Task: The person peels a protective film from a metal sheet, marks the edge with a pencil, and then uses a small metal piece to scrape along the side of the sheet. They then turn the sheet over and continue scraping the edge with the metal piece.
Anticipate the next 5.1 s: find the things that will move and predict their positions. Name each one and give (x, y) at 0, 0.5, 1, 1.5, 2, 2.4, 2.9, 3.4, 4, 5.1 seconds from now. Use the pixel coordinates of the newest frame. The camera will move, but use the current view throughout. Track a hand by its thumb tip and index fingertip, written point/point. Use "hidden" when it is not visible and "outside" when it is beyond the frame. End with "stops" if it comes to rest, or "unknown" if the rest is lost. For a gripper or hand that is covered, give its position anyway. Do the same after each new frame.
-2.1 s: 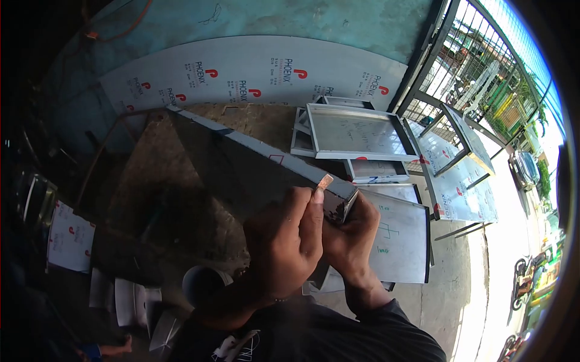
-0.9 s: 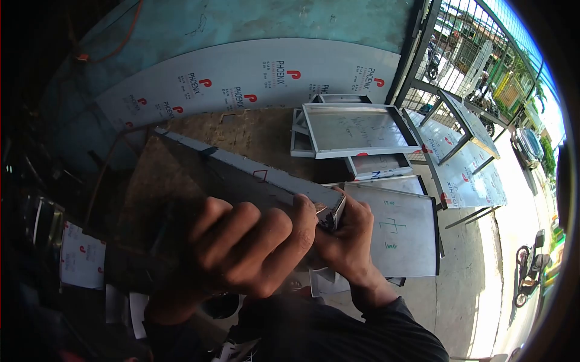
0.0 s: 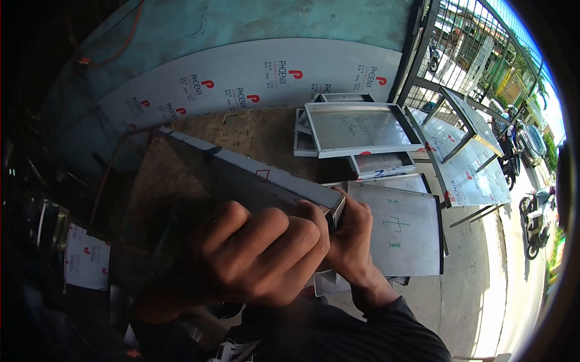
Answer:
stainless steel sheet with folded edges: (243, 183) (240, 185) (241, 184) (243, 184) (244, 185) (243, 185) (244, 182) (241, 189) (244, 187) (299, 208)
small flat metal blade: (325, 213) (322, 221) (322, 215) (324, 217) (326, 218) (326, 217) (331, 214) (327, 226) hidden (331, 189)
strip of protective film: (250, 166) (248, 169) (249, 168) (252, 168) (251, 168) (251, 169) (251, 169) (249, 173) (251, 172) (314, 199)
left hand: (295, 218)/(303, 213) (297, 222)/(298, 214) (300, 218)/(296, 212) (298, 215)/(305, 208) (304, 222)/(304, 213) (301, 219)/(302, 211) (300, 215)/(306, 209) (298, 225)/(303, 221) (301, 224)/(311, 218) (303, 184)/(312, 173)

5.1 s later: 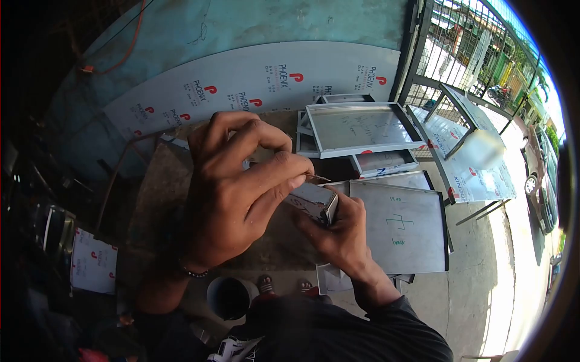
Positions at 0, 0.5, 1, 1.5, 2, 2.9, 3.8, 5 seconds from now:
stainless steel sheet with folded edges: (295, 201) (302, 237) (196, 154) (299, 243) (290, 235) (275, 229) (268, 203) (266, 212)
small flat metal blade: (317, 177) (326, 208) (320, 213) (313, 217) (309, 207) (276, 203) (246, 155) (271, 170)
strip of protective film: (308, 192) (195, 153) (192, 152) (195, 151) (187, 153) (290, 184) (255, 170) (267, 166)
left hand: (291, 173)/(299, 162) (306, 201)/(314, 185) (315, 212)/(311, 201) (307, 209)/(312, 194) (291, 193)/(293, 182) (268, 180)/(272, 162) (239, 146)/(238, 141) (265, 164)/(253, 159)

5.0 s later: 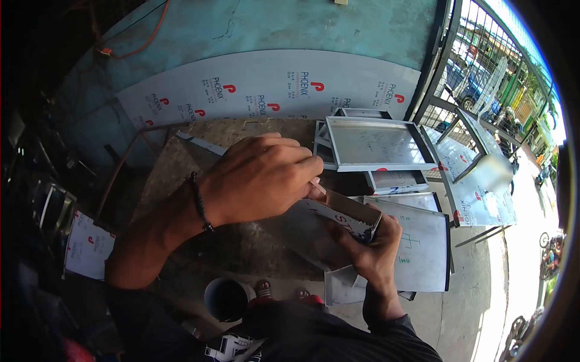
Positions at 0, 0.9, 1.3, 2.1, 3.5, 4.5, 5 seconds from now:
stainless steel sheet with folded edges: (304, 226) (256, 192) (256, 181) (273, 181) (274, 188) (272, 186) (277, 189)
small flat metal blade: (318, 186) hidden hidden hidden hidden hidden (178, 138)
strip of protective film: (314, 182) (185, 129) (158, 131) (149, 137) (179, 139) stops
left hand: (312, 179)/(301, 173) (152, 111)/(148, 116) (129, 124)/(128, 127) (122, 124)/(122, 127) (171, 136)/(174, 132) (176, 137)/(178, 134) (179, 139)/(179, 131)
right hand: (333, 223)/(340, 212) (353, 204)/(368, 190) (364, 191)/(385, 180) (395, 197)/(423, 175) (387, 207)/(415, 189) (388, 203)/(416, 191) (390, 212)/(418, 189)

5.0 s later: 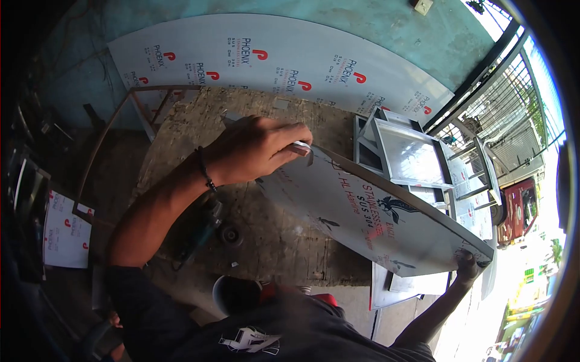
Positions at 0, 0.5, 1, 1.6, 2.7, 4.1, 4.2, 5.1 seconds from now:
stainless steel sheet with folded edges: (349, 204) (349, 208) (351, 209) (346, 202) (351, 203) (357, 186) stops
small flat metal blade: (298, 150) (332, 178) (328, 183) hidden hidden hidden hidden hidden
strip of protective film: (304, 147) (338, 171) (336, 174) (199, 89) (244, 139) (220, 305) (229, 308) hidden
left hand: (298, 151)/(304, 139) (325, 172)/(332, 159) (321, 174)/(322, 161) (203, 82)/(197, 85) (252, 113)/(241, 124) (212, 297)/(210, 301) (220, 300)/(216, 307) (227, 308)/(225, 312)
right hand: (466, 254)/(479, 237) (464, 258)/(474, 244) (464, 258)/(470, 248) (466, 252)/(465, 241) (468, 254)/(467, 244) (482, 221)/(479, 209) (483, 217)/(480, 206) (482, 228)/(479, 216)

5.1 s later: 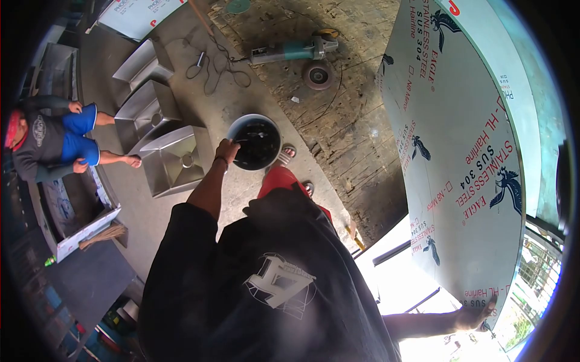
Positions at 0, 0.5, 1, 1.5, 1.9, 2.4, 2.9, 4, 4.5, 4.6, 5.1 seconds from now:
stainless steel sheet with folded edges: (453, 158) (448, 155) (446, 151) (435, 152) (434, 156) (438, 153) (439, 151) (441, 152) stops
small flat metal blade: hidden hidden outside outside outside outside outside (438, 0) (441, 8) (441, 8) outside
left hand: (239, 138)/(232, 142) (270, 83)/(271, 91) outside outside outside outside outside outside outside outside outside
right hand: (489, 306)/(495, 294) (479, 301)/(485, 294) (472, 301)/(479, 295) (463, 310)/(466, 301) (463, 312)/(467, 307) (472, 306)/(473, 304) (473, 306)/(477, 303) (471, 304)/(471, 299) stops

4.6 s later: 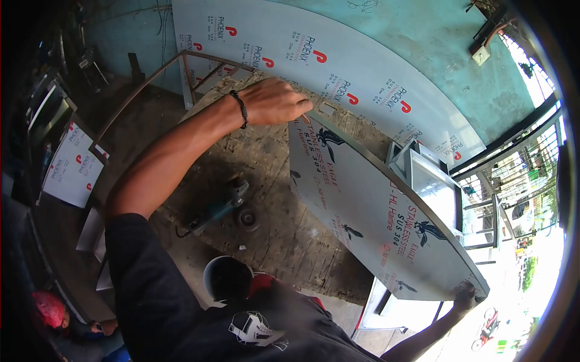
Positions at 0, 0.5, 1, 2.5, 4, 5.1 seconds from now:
stainless steel sheet with folded edges: (373, 208) (374, 209) (373, 209) (387, 231) (432, 269) (386, 272)
small flat metal blade: (306, 119) (292, 106) (301, 102) (313, 129) hidden (436, 202)
left hand: (293, 105)/(297, 102) (298, 106)/(298, 99) (304, 95)/(297, 93) (315, 149)/(318, 149) (407, 174)/(370, 180) (430, 225)/(427, 220)
right hand: (471, 281)/(467, 282) (470, 282)/(468, 282) (470, 284)/(471, 280) (468, 290)/(472, 282) (472, 288)/(484, 272) (436, 337)/(443, 331)

